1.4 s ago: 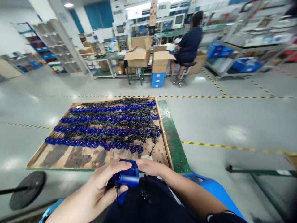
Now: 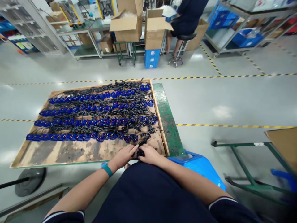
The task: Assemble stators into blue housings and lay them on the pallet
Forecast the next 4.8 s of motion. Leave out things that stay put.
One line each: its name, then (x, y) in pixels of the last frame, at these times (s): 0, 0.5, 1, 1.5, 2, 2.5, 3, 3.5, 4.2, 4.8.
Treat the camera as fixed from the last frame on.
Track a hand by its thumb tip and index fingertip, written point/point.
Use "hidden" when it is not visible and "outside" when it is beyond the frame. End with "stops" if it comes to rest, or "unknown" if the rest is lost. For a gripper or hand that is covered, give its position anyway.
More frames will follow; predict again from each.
blue housing with stator and black cable: (135, 153) (132, 151) (132, 149) (136, 148) (139, 158) (144, 150) (149, 147) (148, 141) (144, 140) (144, 138)
left hand: (134, 156)/(139, 146) (134, 158)/(132, 146) (135, 160)/(138, 149) (139, 157)/(140, 147) (138, 163)/(139, 153) (147, 152)/(143, 147) (151, 151)/(148, 144) (149, 145)/(144, 136) (146, 143)/(139, 133) (148, 141)/(144, 129)
right hand: (140, 157)/(139, 150) (143, 157)/(137, 151) (144, 152)/(141, 141) (148, 146)/(146, 142) (151, 139)/(147, 135) (146, 130)/(143, 130) (153, 125)/(147, 125) (144, 130)/(141, 124) (134, 131)/(131, 125) (156, 127)/(150, 125)

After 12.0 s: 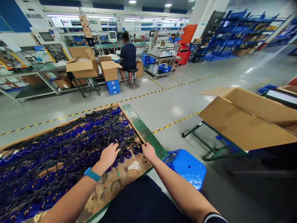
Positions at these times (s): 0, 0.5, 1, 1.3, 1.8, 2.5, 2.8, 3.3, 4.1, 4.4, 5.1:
blue housing with stator and black cable: (142, 149) (143, 150) (141, 150) (138, 149) (133, 148) stops
left hand: (119, 149)/(119, 147) (125, 145)/(123, 147) (122, 147)/(120, 147) (124, 145)/(125, 138) (129, 161)/(126, 145) (132, 153)/(131, 143) (121, 173)/(119, 156) (109, 167)/(105, 152) (96, 139)/(97, 132) (98, 138)/(100, 129) (102, 136)/(102, 126)
right hand: (144, 144)/(143, 146) (144, 144)/(144, 146) (143, 150)/(141, 148) (138, 148)/(136, 145) (142, 148)/(137, 139) (133, 151)/(134, 140) (129, 154)/(130, 141) (126, 152)/(125, 140) (122, 128)/(120, 122) (119, 127)/(118, 121) (114, 129)/(111, 120)

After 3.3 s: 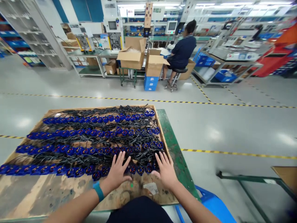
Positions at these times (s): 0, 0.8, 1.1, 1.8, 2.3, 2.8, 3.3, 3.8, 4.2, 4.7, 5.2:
left hand: (130, 173)/(130, 156) (126, 135)/(129, 128) (127, 134)/(132, 127) (131, 134)/(135, 124) (121, 134)/(122, 123) (119, 137)/(119, 127) (123, 152)/(125, 138) (126, 148)/(124, 134) (128, 182)/(126, 159) (122, 177)/(114, 159) (107, 168)/(93, 159)
right hand: (152, 168)/(155, 153) (155, 135)/(155, 128) (151, 132)/(152, 124) (145, 132)/(145, 121) (150, 134)/(151, 124) (157, 145)/(153, 139) (154, 145)/(150, 139) (153, 142)/(151, 136) (149, 174)/(148, 156) (149, 168)/(150, 153) (147, 165)/(152, 150)

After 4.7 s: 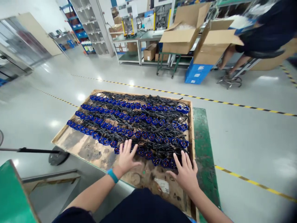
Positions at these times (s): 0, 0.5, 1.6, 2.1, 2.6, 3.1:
left hand: (139, 162)/(136, 144) (128, 149)/(119, 137) unknown
right hand: (169, 167)/(174, 154) (168, 165)/(178, 151) (208, 188)/(230, 189) outside outside outside

